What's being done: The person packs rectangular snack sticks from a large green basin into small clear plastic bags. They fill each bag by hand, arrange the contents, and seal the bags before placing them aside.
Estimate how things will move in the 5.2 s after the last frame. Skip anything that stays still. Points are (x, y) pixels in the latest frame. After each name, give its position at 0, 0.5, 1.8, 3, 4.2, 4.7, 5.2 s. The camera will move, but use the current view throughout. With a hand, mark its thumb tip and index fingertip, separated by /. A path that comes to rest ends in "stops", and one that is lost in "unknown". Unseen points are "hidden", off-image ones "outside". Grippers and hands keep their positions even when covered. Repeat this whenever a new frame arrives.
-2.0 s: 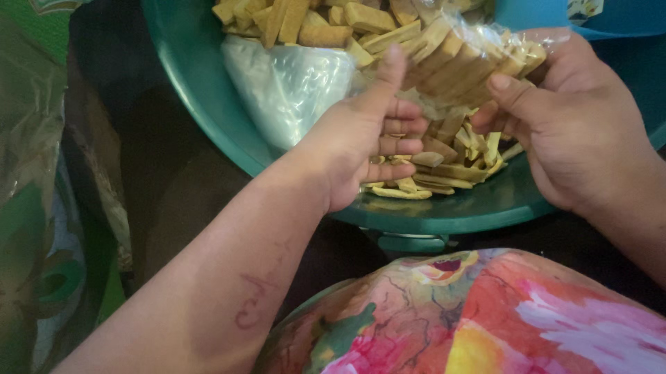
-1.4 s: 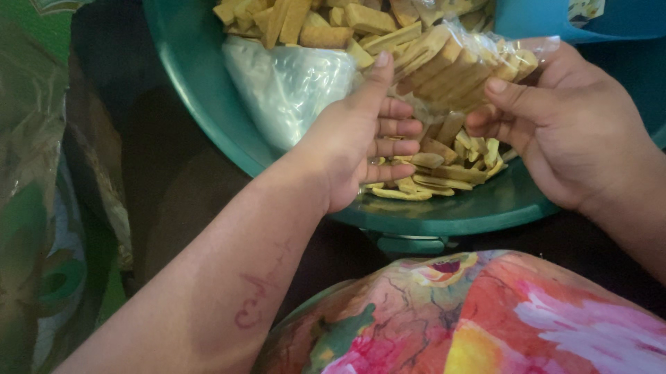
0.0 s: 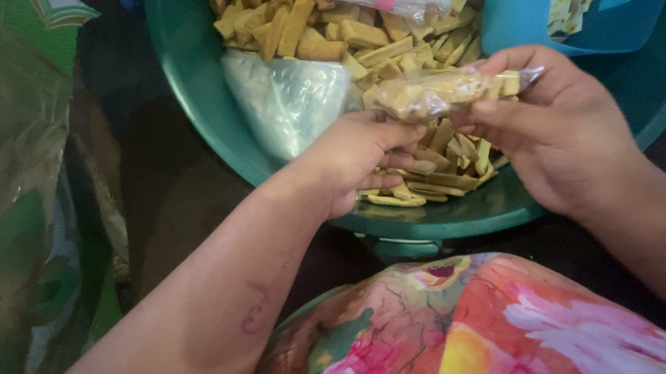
clear plastic bag of snack sticks: (450, 91) (420, 98) (417, 114) (420, 89) (396, 87) (390, 84) (398, 83)
left hand: (419, 131)/(416, 134) (416, 103)/(414, 98) (406, 105)/(405, 96) (401, 110)/(388, 72) (368, 107)/(361, 84) (367, 100)/(358, 78) (373, 104)/(359, 77)
right hand: (483, 106)/(484, 75) (485, 100)/(471, 106) (490, 93)/(490, 81) (508, 122)/(481, 105) (540, 54)/(492, 78) (536, 47)/(503, 77) (495, 72)/(462, 99)

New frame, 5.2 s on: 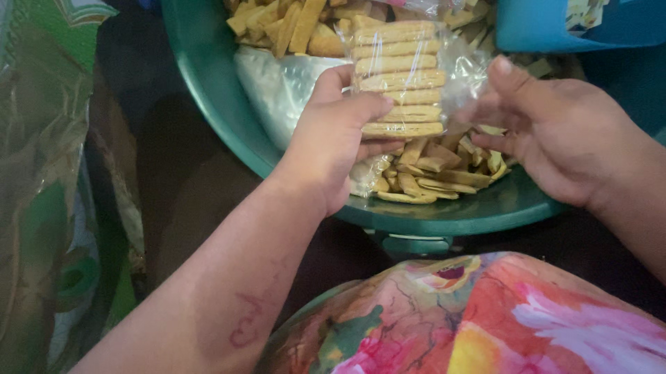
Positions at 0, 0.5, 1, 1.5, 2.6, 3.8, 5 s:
clear plastic bag of snack sticks: (408, 79) (418, 89) (413, 87) (417, 77) (432, 88) (431, 91) (429, 98)
left hand: (383, 100)/(369, 73) (389, 106)/(380, 80) (388, 99)/(376, 81) (387, 89)/(380, 69) (412, 110)/(402, 67) (438, 132)/(405, 64) (428, 131)/(421, 91)
right hand: (508, 68)/(473, 95) (516, 77)/(493, 87) (535, 54)/(507, 81) (510, 61)/(465, 116) (508, 108)/(467, 92) (457, 127)/(445, 116) (469, 133)/(453, 131)

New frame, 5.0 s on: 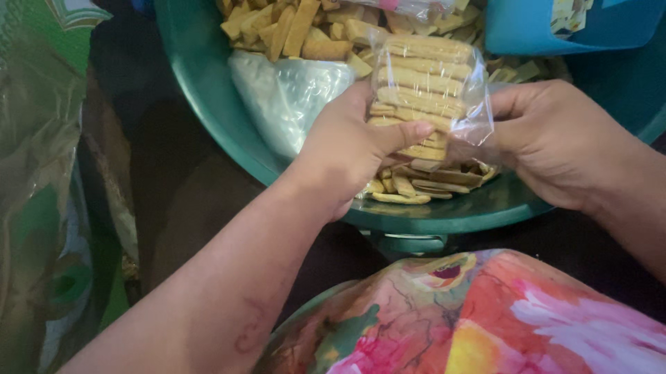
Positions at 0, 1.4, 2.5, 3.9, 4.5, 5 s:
clear plastic bag of snack sticks: (427, 96) (427, 92) (361, 75) (399, 65) (441, 87) (446, 83)
left hand: (426, 129)/(419, 89) (423, 114)/(409, 82) (385, 87)/(367, 53) (376, 71)/(378, 61) (404, 99)/(406, 82) (406, 100)/(409, 82)
right hand: (467, 130)/(450, 129) (524, 91)/(513, 94) (513, 118)/(514, 70) (444, 168)/(428, 126) (494, 102)/(476, 60) (504, 119)/(515, 100)

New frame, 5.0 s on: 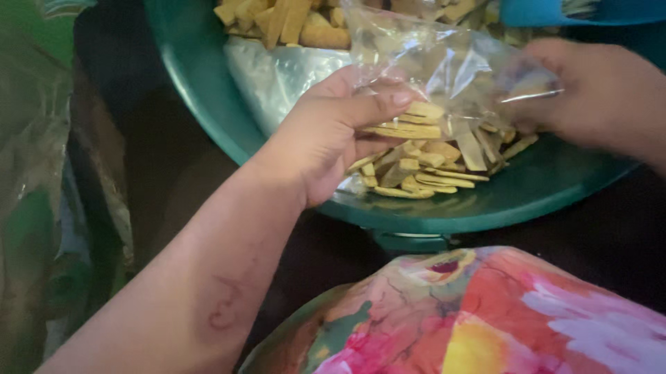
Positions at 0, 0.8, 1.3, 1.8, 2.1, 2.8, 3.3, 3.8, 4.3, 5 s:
clear plastic bag of snack sticks: (437, 78) (442, 83) (435, 114) (453, 108) (454, 122) (432, 94) (422, 83) (425, 96) (431, 113) (421, 151)
yellow snack stick: hidden (487, 90) (420, 131) (412, 125) (417, 137) (402, 109) (393, 99) (413, 108) (412, 124) hidden
yellow snack stick: hidden hidden hidden hidden hidden hidden (546, 72) (506, 60) (411, 99) (396, 147)
left hand: (396, 97)/(400, 79) (407, 98)/(409, 83) (412, 108)/(428, 109) (406, 105)/(411, 97) (415, 116)/(423, 110) (394, 90)/(403, 81) (378, 76)/(395, 73) (399, 82)/(417, 86) (403, 94)/(424, 103) (420, 158)/(418, 151)
right hand: (501, 111)/(511, 91) (512, 113)/(494, 78) (456, 153)/(436, 128) (527, 102)/(553, 80) (519, 87)/(534, 71) (510, 86)/(514, 79) (590, 46)/(568, 47) (533, 80)/(529, 48) (462, 113)/(440, 91) (438, 81)/(406, 42)

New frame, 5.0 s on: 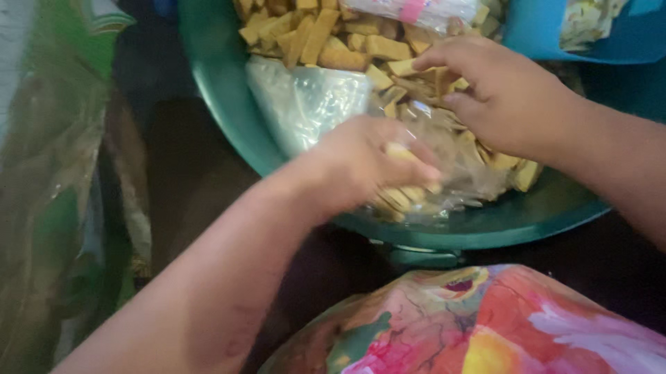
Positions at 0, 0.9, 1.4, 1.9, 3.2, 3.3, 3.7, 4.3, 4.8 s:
clear plastic bag of snack sticks: (432, 166) (433, 144) (418, 104) (443, 121) (436, 133) (427, 119) (427, 125) (414, 109) (419, 126)
yellow snack stick: hidden (411, 161) (391, 117) (425, 134) hidden hidden hidden hidden hidden
yellow snack stick: (408, 161) (413, 136) (403, 96) (436, 114) (415, 130) (402, 111) hidden hidden hidden
yellow snack stick: hidden hidden (573, 63) (481, 86) (400, 104) (379, 89) (380, 96) (363, 89) (378, 99)
golden flat snack stick: hidden hidden hidden hidden hidden hidden hidden (616, 38) (497, 75)
left hand: (431, 173)/(428, 166) (430, 140)/(433, 131) (387, 80)/(402, 86) (417, 88)/(431, 98) (416, 100)/(425, 100) (401, 84)/(409, 86) (399, 89)/(412, 90) (379, 81)/(388, 80) (396, 96)/(404, 91)
right hand: (450, 100)/(421, 62) (439, 110)/(439, 85) (613, 63)/(594, 55) (528, 100)/(525, 60) (469, 121)/(460, 101) (507, 80)/(491, 77) (486, 187)/(461, 128) (598, 48)/(589, 46) (520, 96)/(512, 66)

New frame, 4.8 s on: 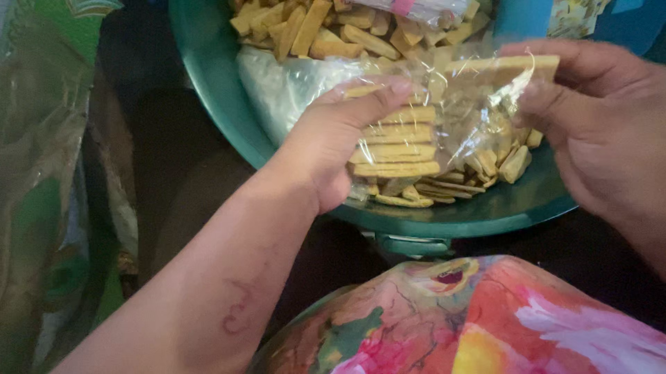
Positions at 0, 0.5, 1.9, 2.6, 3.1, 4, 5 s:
clear plastic bag of snack sticks: (421, 119) (432, 122) (427, 106) (435, 129) (439, 135) (430, 133) (443, 130)
yellow snack stick: (380, 91) (375, 89) (380, 71) (411, 86) (407, 89) (403, 88) (409, 87)
golden flat snack stick: (502, 69) (463, 79) (589, 150) (520, 168) (523, 182) (528, 177) (551, 158)
left hand: (399, 88)/(406, 84) (405, 80)/(409, 93) (397, 62)/(397, 79) (428, 89)/(433, 94) (426, 94)/(428, 101) (424, 95)/(431, 108) (424, 88)/(438, 97)
right hand: (525, 90)/(517, 60) (492, 108)/(477, 71) (548, 94)/(534, 95) (480, 107)/(470, 91) (473, 116)/(458, 101) (452, 120)/(449, 114) (479, 96)/(475, 82)

